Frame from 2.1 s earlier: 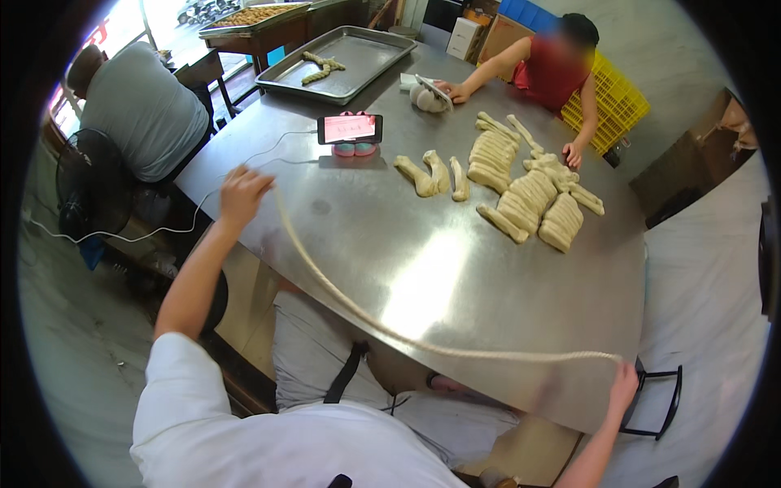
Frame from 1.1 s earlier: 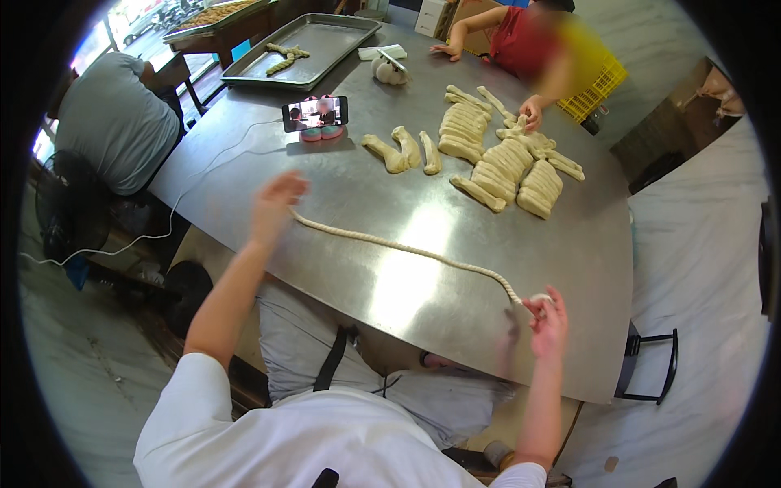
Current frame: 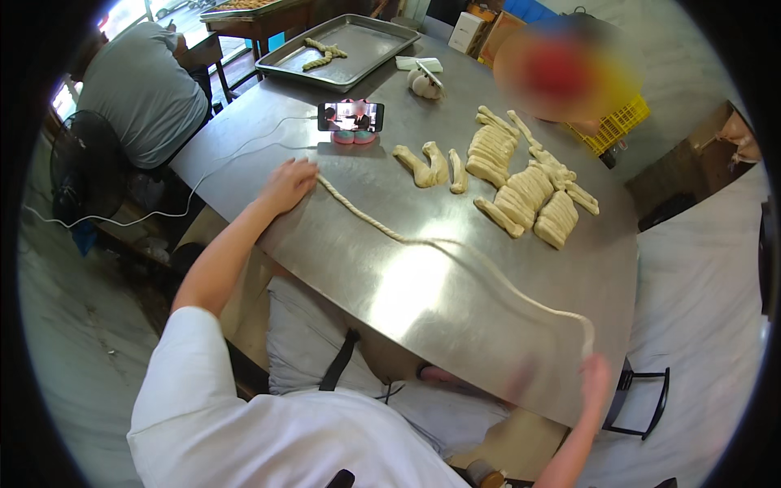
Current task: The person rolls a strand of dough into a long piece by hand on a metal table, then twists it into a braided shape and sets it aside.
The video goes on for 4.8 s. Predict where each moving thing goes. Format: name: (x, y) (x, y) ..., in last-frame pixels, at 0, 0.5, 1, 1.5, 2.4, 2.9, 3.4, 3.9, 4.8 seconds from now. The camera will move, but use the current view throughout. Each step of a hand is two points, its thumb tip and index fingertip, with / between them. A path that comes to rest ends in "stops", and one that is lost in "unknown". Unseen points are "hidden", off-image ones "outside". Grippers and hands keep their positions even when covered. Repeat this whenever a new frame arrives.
twisted dough strand: (458, 248) (472, 269) (425, 328) (467, 268) (468, 235) (428, 303) (475, 264) (414, 319) (438, 284)
left hand: (315, 177)/(321, 168) (295, 262)/(298, 246) (265, 165)/(262, 161) (297, 224)/(289, 201) (291, 183)/(287, 177) (301, 173)/(299, 169) (293, 261)/(292, 248) (236, 207)/(237, 202) (430, 232)/(429, 229)
right hand: (590, 360)/(587, 360) (557, 416)/(561, 413) (627, 362)/(625, 368) (583, 390)/(589, 384) (588, 383)/(590, 383) (591, 381)/(589, 375) (581, 403)/(584, 401) (651, 380)/(651, 383) (445, 336)/(444, 334)

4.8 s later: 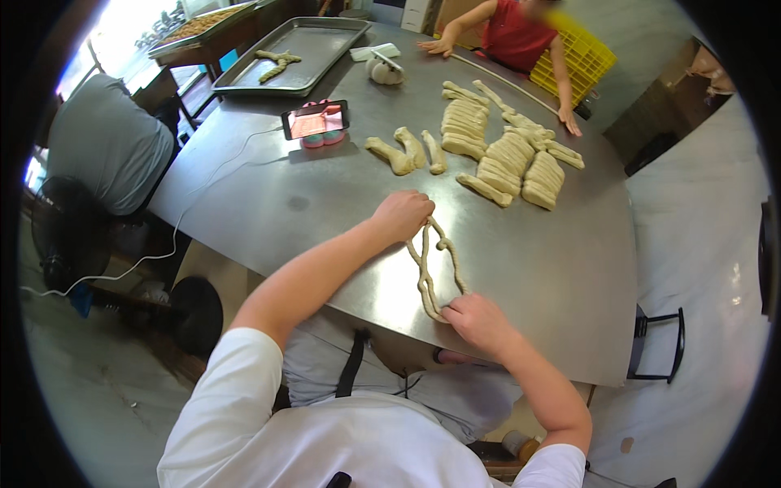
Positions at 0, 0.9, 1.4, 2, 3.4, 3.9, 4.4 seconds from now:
twisted dough strand: (433, 268) (468, 255) (365, 287) (392, 262) (442, 250) (470, 253) (490, 256)
left hand: (415, 217)/(414, 214) (393, 240)/(389, 240) (326, 228)/(331, 222) (330, 235)/(332, 225) (430, 268)/(425, 239) (464, 266)/(454, 246) (481, 266)/(472, 250)
right hand: (451, 319)/(450, 317) (540, 280)/(547, 267) (433, 326)/(437, 311) (460, 294)/(467, 277) (457, 258)/(456, 250) (480, 260)/(479, 248) (493, 265)/(495, 251)

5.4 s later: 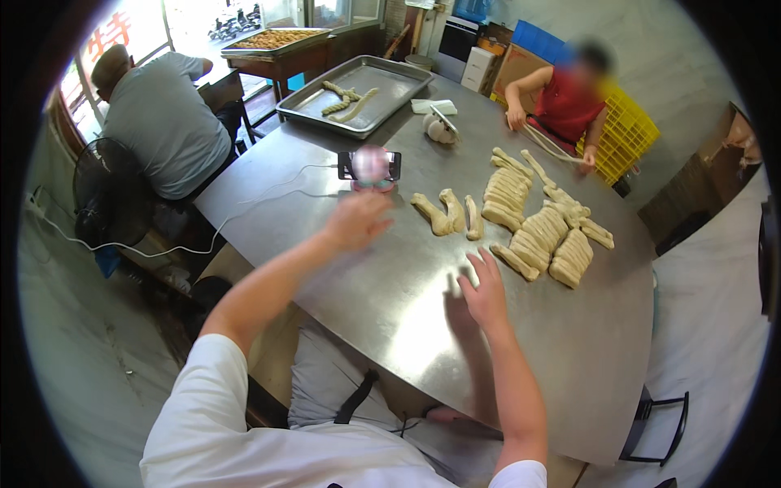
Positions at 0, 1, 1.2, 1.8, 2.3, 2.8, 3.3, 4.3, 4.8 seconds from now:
smooth dough strip: (515, 261) (504, 303) (456, 332) (460, 347) (466, 353) (457, 349) (456, 342) (448, 332) (441, 342)
left hand: (392, 220)/(393, 203) (496, 311)/(498, 303) (441, 334)/(452, 323) (449, 348)/(457, 329) (436, 345)/(441, 333) (406, 335)/(419, 324) (450, 345)/(462, 322) (393, 294)/(396, 263) (395, 311)/(402, 280)
right hand: (464, 278)/(473, 255) (498, 310)/(503, 289) (457, 349)/(467, 326) (472, 359)/(478, 345) (491, 370)/(496, 357) (500, 372)/(503, 360) (446, 352)/(459, 330) (530, 370)/(543, 351) (520, 378)/(536, 359)

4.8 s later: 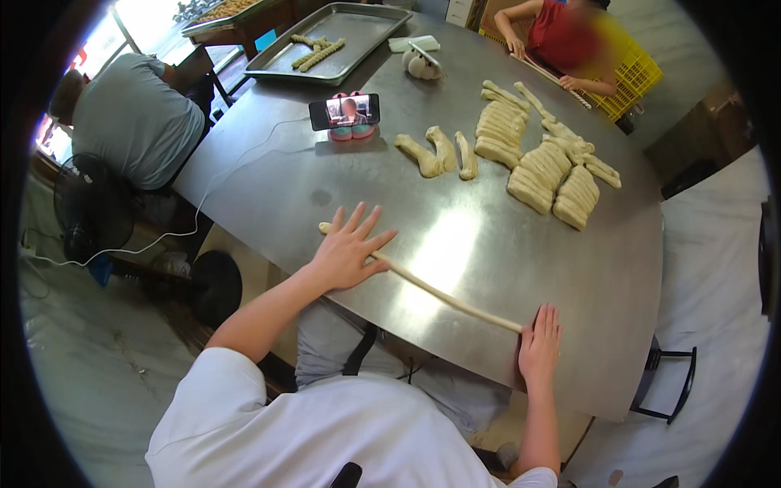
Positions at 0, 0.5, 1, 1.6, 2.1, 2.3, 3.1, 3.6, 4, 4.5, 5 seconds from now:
smooth dough strip: (439, 295) (439, 281) (422, 278) (429, 266) (411, 309) (440, 252) (435, 248) (422, 282) (426, 253) (429, 253) (393, 315)
left hand: (389, 263)/(394, 229) (418, 271)/(422, 239) (348, 233)/(348, 203) (322, 218)/(318, 185) (330, 244)/(331, 208) (382, 231)/(387, 202) (382, 219)/(377, 188) (318, 201)/(308, 174) (300, 185)/(286, 158) (305, 199)/(296, 170) (292, 233)/(287, 221)
right hand: (528, 328)/(544, 307) (434, 278)/(446, 251) (503, 313)/(514, 288) (559, 321)/(572, 301) (540, 342)/(555, 322) (514, 285)/(531, 264) (500, 277)/(509, 252) (547, 332)/(555, 312) (573, 324)/(584, 307) (562, 335)/(575, 318) (552, 346)/(555, 338)

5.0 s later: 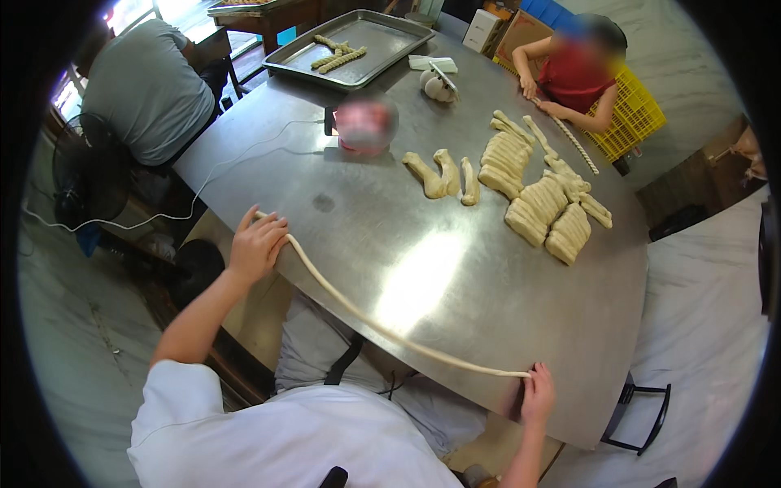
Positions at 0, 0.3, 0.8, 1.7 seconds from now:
smooth dough strip: (381, 328) (418, 320) (406, 290) (430, 291)
left hand: (289, 234)/(286, 221) (291, 236)/(287, 243) (344, 196)/(375, 165) (350, 229)/(354, 222)
right hand: (530, 372)/(534, 364) (562, 364)/(558, 366) (496, 337)/(501, 317) (519, 329)/(520, 327)

